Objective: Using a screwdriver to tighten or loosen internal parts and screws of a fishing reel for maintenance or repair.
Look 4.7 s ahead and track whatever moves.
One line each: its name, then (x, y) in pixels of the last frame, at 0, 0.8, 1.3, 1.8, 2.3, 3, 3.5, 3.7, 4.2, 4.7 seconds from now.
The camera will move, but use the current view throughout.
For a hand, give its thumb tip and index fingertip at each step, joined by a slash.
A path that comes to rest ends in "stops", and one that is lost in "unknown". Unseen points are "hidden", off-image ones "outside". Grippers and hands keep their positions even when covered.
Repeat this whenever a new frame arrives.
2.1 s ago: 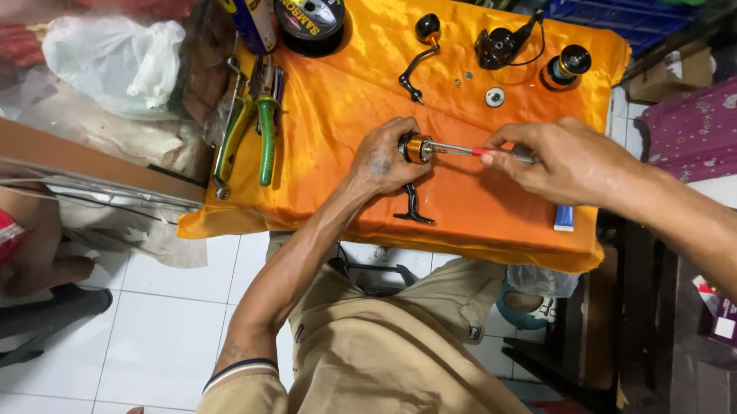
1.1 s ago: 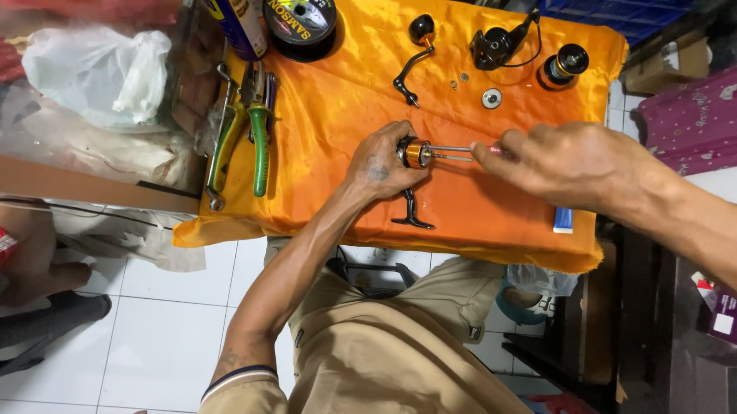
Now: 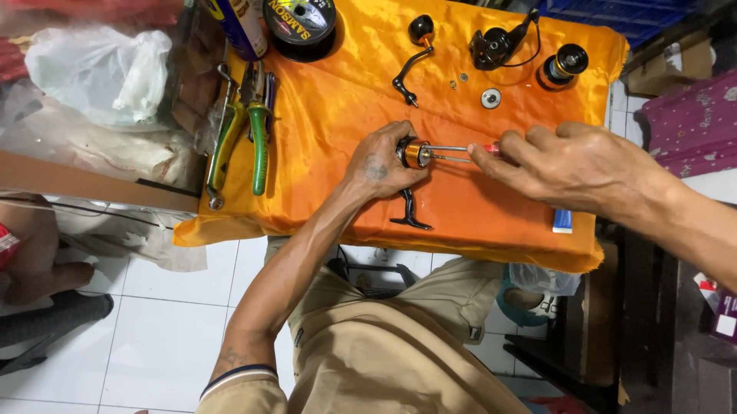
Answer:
screwdriver with red and clear handle: (479, 148) (479, 150) (480, 156) (478, 153) (478, 161) (487, 161) (481, 182) stops
left hand: (425, 167)/(410, 153) (426, 167)/(408, 152) (440, 170)/(412, 154) (441, 173)/(410, 154) (435, 166)/(412, 154) (439, 169)/(413, 156) (435, 175)/(412, 154) stops
right hand: (520, 143)/(484, 145) (538, 153)/(483, 147) (492, 172)/(485, 150) (511, 156)/(476, 148) (496, 191)/(480, 160) (503, 187)/(493, 152) (498, 203)/(476, 174) (492, 204)/(476, 178) (521, 192)/(490, 179) (519, 201)/(487, 181)

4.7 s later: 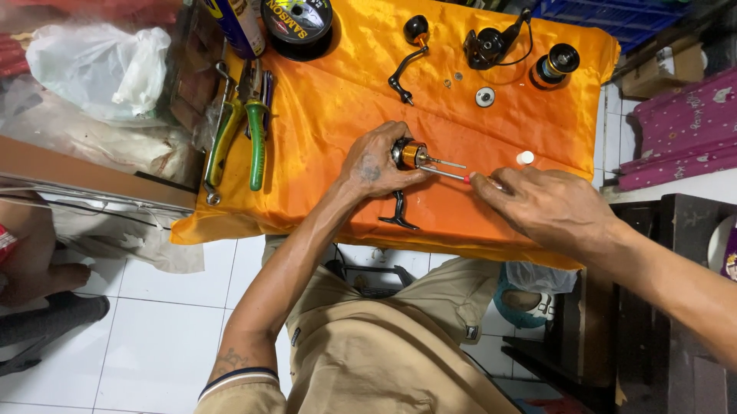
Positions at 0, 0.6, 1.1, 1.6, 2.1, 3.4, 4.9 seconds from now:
right hand: (512, 196)/(480, 176) (490, 201)/(478, 173) (507, 172)/(493, 164) (480, 200)/(468, 185) (483, 199)/(475, 182) (485, 207)/(473, 188) (512, 168)/(471, 168)

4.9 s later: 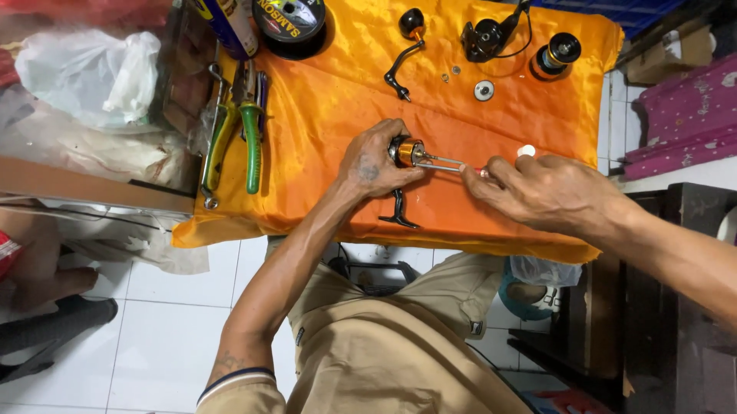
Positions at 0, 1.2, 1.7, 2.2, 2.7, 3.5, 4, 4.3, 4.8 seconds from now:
screwdriver with red and clear handle: (469, 171) (469, 180) (471, 179) (476, 162) (474, 164) (472, 156) (472, 163) (476, 161) (470, 165)
right hand: (514, 165)/(471, 167) (475, 188)/(464, 185) (481, 193)/(467, 180) (489, 183)/(473, 154) (495, 171)/(476, 159) (489, 161)/(476, 155) (478, 178)/(471, 168) (499, 176)/(469, 155) (489, 190)/(468, 175)

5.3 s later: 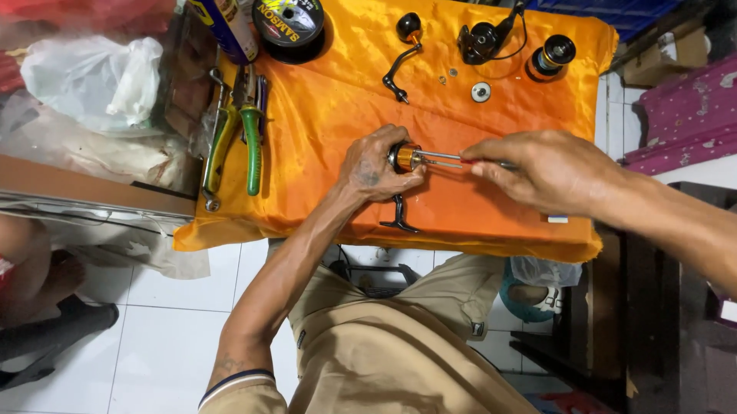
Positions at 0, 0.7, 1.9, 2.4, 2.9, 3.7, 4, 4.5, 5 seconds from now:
right hand: (478, 176)/(465, 163) (481, 180)/(464, 159) (507, 150)/(471, 151) (482, 174)/(466, 155) (484, 179)/(475, 153) (518, 164)/(472, 155) (483, 171)/(474, 159) (509, 171)/(482, 152) (485, 186)/(505, 165)

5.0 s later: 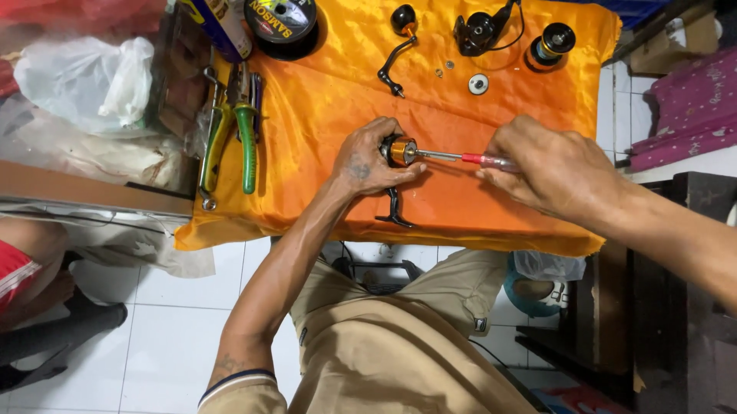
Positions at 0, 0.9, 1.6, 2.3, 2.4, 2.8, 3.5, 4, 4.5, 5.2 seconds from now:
right hand: (480, 180)/(500, 158) (485, 191)/(491, 163) (489, 181)/(491, 161) (491, 176)/(479, 151) (486, 174)/(480, 166) (498, 156)/(482, 150) (485, 178)/(475, 149) (506, 150)/(479, 149) (488, 181)/(480, 163) (509, 153)/(476, 154)

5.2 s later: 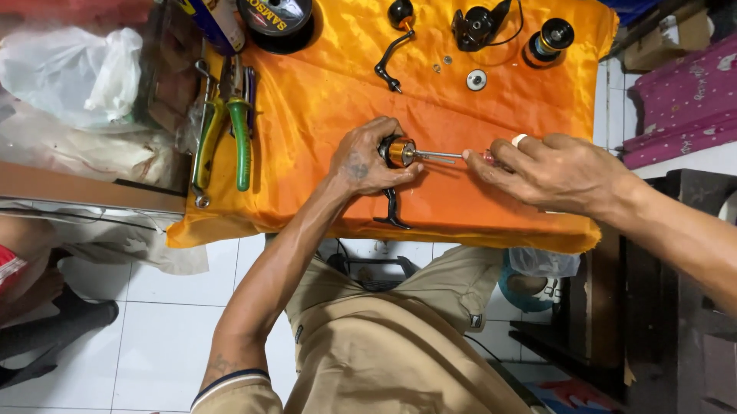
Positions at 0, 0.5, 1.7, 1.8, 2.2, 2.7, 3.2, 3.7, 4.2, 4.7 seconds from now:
screwdriver with red and clear handle: (468, 156) (468, 160) (467, 165) (467, 161) (465, 172) (466, 170) (467, 170) (463, 179) (462, 175) (464, 163)
right hand: (507, 152)/(474, 152) (483, 181)/(471, 157) (479, 190)/(476, 173) (489, 186)/(467, 164) (475, 180)/(463, 174) (481, 192)/(462, 169) (496, 179)/(472, 171) (475, 203)/(461, 174) (467, 180)/(454, 167) (505, 170)/(462, 162)

